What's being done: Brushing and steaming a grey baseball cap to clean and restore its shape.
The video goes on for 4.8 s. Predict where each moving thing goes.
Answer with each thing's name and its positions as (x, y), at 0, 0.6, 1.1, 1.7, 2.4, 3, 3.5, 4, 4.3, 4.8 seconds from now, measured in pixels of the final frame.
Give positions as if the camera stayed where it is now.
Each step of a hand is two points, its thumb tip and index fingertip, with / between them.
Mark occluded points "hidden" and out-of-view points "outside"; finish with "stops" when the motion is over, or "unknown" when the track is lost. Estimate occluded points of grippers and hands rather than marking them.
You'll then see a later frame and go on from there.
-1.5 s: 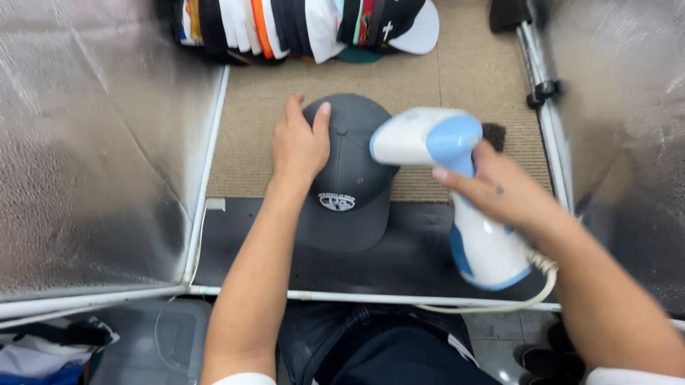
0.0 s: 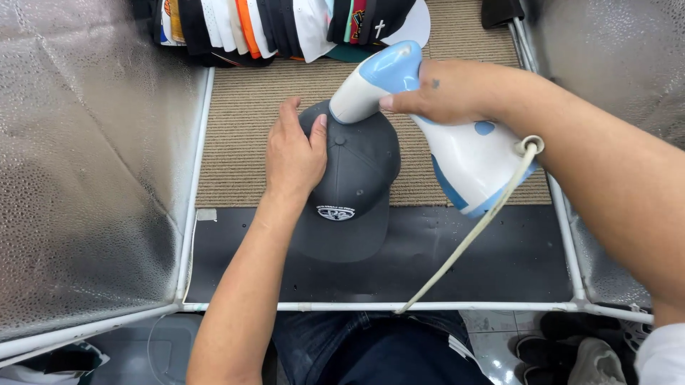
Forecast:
white and blue handheld garment steamer: (441, 126) (450, 237) (447, 219) (463, 206) (456, 221) (460, 146) (456, 152) (479, 138) (473, 137) (469, 148)
left hand: (321, 116)/(296, 100) (319, 116)/(298, 98) (318, 115)/(298, 96) (325, 121)/(305, 90) (324, 122)/(301, 89) (322, 121)/(297, 87) stops
right hand: (384, 102)/(425, 99) (438, 203)/(430, 230) (441, 177)/(425, 218) (447, 173)/(443, 200) (448, 185)/(433, 219) (434, 107)/(437, 142) (393, 124)/(429, 132) (410, 125)/(473, 120) (398, 122)/(463, 124) (402, 129)/(461, 132)

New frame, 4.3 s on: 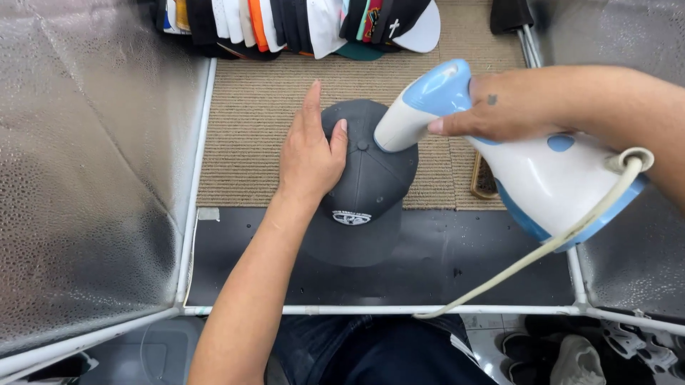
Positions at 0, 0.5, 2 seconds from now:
white and blue handheld garment steamer: (507, 148) (502, 158) (483, 195)
left hand: (343, 123)/(315, 83) (341, 124)/(314, 84) (331, 119)/(302, 90)
right hand: (427, 128)/(497, 133) (432, 136)/(494, 141) (463, 162)/(461, 187)

